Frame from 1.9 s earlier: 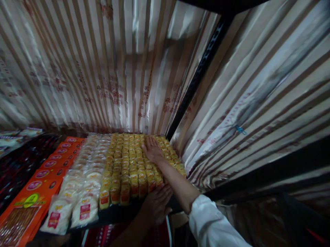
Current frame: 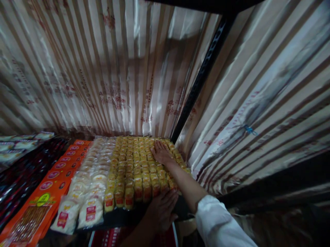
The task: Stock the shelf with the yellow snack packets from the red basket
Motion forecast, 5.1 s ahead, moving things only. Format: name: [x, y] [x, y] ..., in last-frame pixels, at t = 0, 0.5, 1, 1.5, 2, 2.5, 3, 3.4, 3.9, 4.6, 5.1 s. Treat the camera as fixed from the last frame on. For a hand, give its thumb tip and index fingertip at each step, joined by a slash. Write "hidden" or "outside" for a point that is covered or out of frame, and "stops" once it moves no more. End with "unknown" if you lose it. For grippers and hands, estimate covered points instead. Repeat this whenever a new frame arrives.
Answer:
left hand: [175, 217]/[178, 199] [176, 216]/[181, 202] [178, 213]/[181, 197] [152, 242]/[154, 226] [121, 221]/[129, 209] [121, 207]/[125, 202] [121, 200]/[127, 201] [125, 201]/[128, 200] [124, 201]/[128, 199] [124, 202]/[127, 200] [113, 212]/[117, 213]
right hand: [152, 149]/[155, 143] [170, 198]/[167, 192] [169, 195]/[164, 186] [168, 197]/[165, 187] [157, 195]/[154, 185] [114, 152]/[119, 144] [113, 145]/[117, 139] [114, 142]/[120, 137] [117, 143]/[122, 138] [122, 145]/[127, 139] [111, 166]/[114, 155]

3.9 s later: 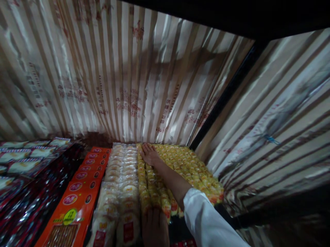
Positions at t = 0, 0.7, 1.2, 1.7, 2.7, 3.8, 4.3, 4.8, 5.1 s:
left hand: [159, 216]/[163, 213] [159, 218]/[163, 215] [158, 230]/[163, 231] outside/[67, 245] [76, 220]/[73, 202] [75, 223]/[75, 203] [76, 223]/[75, 202] [76, 222]/[74, 204] [73, 223]/[71, 202]
right hand: [140, 151]/[143, 145] [148, 153]/[149, 147] [155, 178]/[151, 165] outside/[103, 221] [62, 188]/[72, 175] [71, 176]/[78, 166] [73, 176]/[80, 166] [62, 178]/[72, 165] [52, 228]/[66, 205]

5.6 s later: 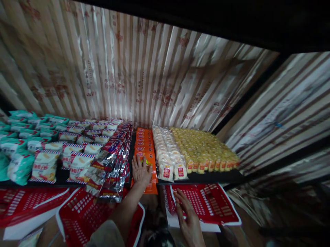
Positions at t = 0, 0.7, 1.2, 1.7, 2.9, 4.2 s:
left hand: [150, 166]/[144, 157] outside/[153, 235] outside outside [101, 175]/[102, 165] [93, 175]/[92, 164]
right hand: [177, 205]/[174, 195] outside outside outside/[124, 236] [110, 139]/[110, 137] [115, 135]/[118, 133]

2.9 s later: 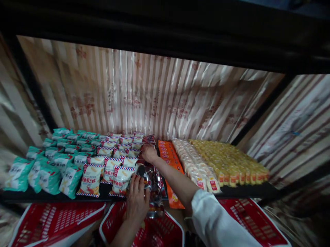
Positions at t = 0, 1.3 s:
left hand: [146, 189]/[144, 179] [140, 189]/[136, 178]

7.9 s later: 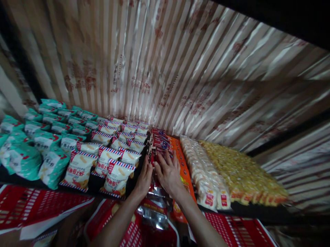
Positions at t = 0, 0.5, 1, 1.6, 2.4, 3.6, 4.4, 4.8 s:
white snack bag with striped edges: [119, 178] [119, 178] [119, 178] [117, 177] [123, 175] [133, 174] stops
left hand: [150, 163]/[147, 156] [148, 165]/[145, 160] [125, 196]/[129, 177] [104, 193]/[106, 178] [118, 187]/[111, 176] [132, 178]/[123, 165] [135, 177]/[123, 163] [135, 177]/[122, 162]
right hand: [155, 163]/[157, 153] [151, 161]/[155, 151] [150, 160]/[153, 151] [150, 160]/[152, 151] [148, 161]/[151, 151] [147, 161]/[150, 151] [146, 161]/[149, 151] [150, 154]/[151, 147]

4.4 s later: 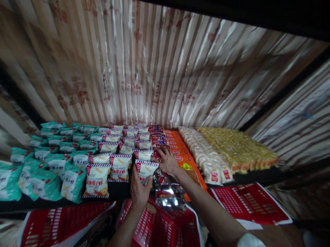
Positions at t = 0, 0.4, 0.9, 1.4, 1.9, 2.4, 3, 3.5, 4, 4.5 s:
white snack bag with striped edges: [145, 172] [145, 173] [146, 171] [144, 172] [144, 172] [143, 172] [141, 177] [138, 178] [149, 173] [149, 172]
left hand: [148, 175]/[134, 165] [148, 175]/[133, 165] [148, 173]/[136, 164] [147, 174]/[132, 165] [146, 173]/[135, 166] [146, 173]/[135, 166] [143, 176]/[131, 169] [141, 178]/[127, 171] [150, 175]/[139, 167] [152, 174]/[136, 166]

